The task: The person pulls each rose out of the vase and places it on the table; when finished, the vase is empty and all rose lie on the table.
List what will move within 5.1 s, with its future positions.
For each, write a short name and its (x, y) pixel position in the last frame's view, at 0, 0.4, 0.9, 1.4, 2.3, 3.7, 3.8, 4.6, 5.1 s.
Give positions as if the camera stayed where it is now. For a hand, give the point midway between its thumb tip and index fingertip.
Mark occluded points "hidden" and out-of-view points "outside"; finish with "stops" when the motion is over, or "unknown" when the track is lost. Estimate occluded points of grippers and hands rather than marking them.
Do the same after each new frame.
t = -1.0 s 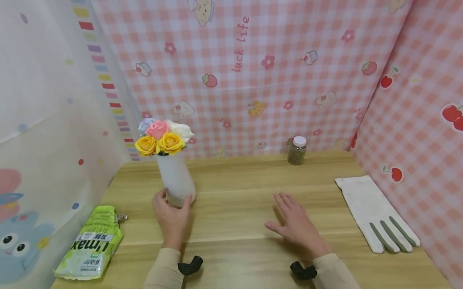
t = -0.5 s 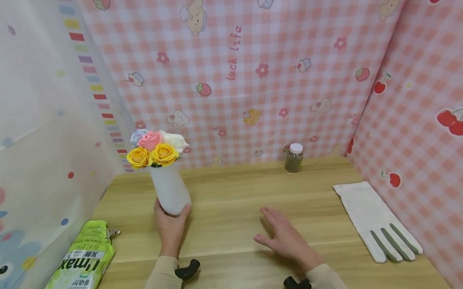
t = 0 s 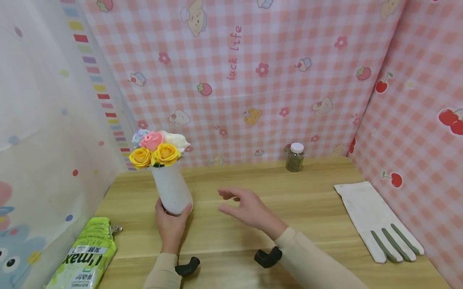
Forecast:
yellow rose: (166, 154) (166, 154) (168, 154) (169, 152) (178, 145) (273, 131) (292, 139) (305, 170) (308, 174)
right hand: (217, 196) (178, 172) (168, 165) (167, 159) (172, 153) (248, 136) (267, 145) (304, 183) (305, 185)

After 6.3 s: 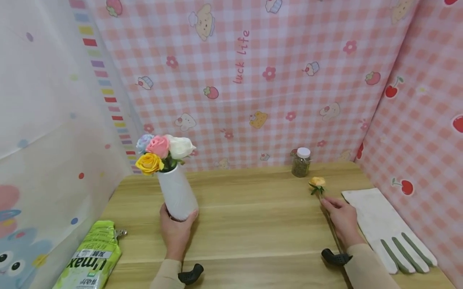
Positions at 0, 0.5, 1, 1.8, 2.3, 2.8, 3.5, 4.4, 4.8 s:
right hand: (318, 195) (318, 195) (317, 195) (320, 194) (285, 171) (200, 167) (175, 159) (178, 158) (177, 155)

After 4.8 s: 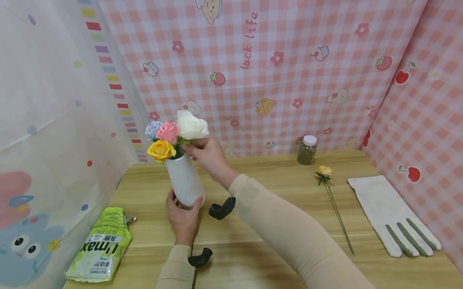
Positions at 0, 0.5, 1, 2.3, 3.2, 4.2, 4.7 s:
white rose: (192, 127) (209, 114) (217, 109) (291, 92) (321, 149) (298, 170) (307, 174)
right hand: (184, 144) (194, 132) (199, 126) (263, 106) (305, 163) (302, 183) (307, 186)

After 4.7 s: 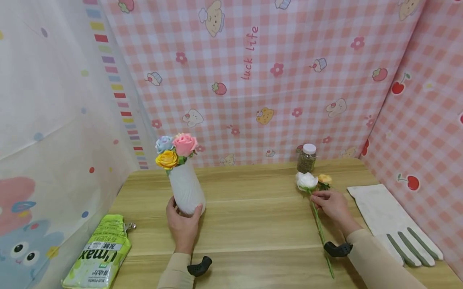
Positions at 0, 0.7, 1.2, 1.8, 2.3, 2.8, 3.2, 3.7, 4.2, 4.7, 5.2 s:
white rose: (307, 181) (304, 182) (296, 185) (301, 183) (305, 182) stops
right hand: (307, 193) (304, 194) (302, 196) (299, 196) (303, 195) (306, 190) (281, 172) (210, 162) (187, 158) (185, 160) (180, 151)

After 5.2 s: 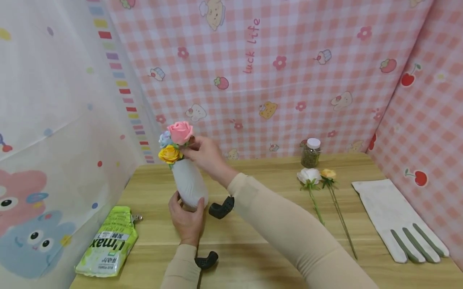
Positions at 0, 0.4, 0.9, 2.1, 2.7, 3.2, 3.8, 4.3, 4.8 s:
pink rose: (181, 132) (180, 136) (181, 131) (263, 96) (323, 110) (304, 149) (284, 171) (288, 174) (288, 177)
right hand: (181, 146) (181, 151) (181, 148) (239, 111) (300, 129) (296, 166) (286, 186) (288, 191) (288, 192)

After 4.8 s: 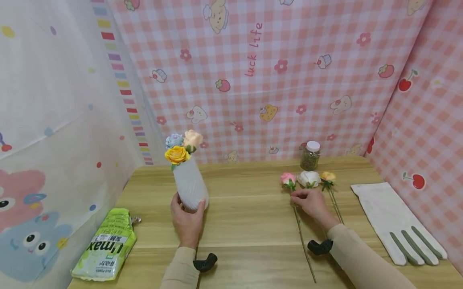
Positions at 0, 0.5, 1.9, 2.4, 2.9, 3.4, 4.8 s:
peach rose: (192, 139) (192, 139) (192, 139) (176, 139) (179, 139) (186, 136) (249, 104)
right hand: (288, 194) (286, 196) (197, 155) (186, 148) (185, 147) (188, 149) (239, 117)

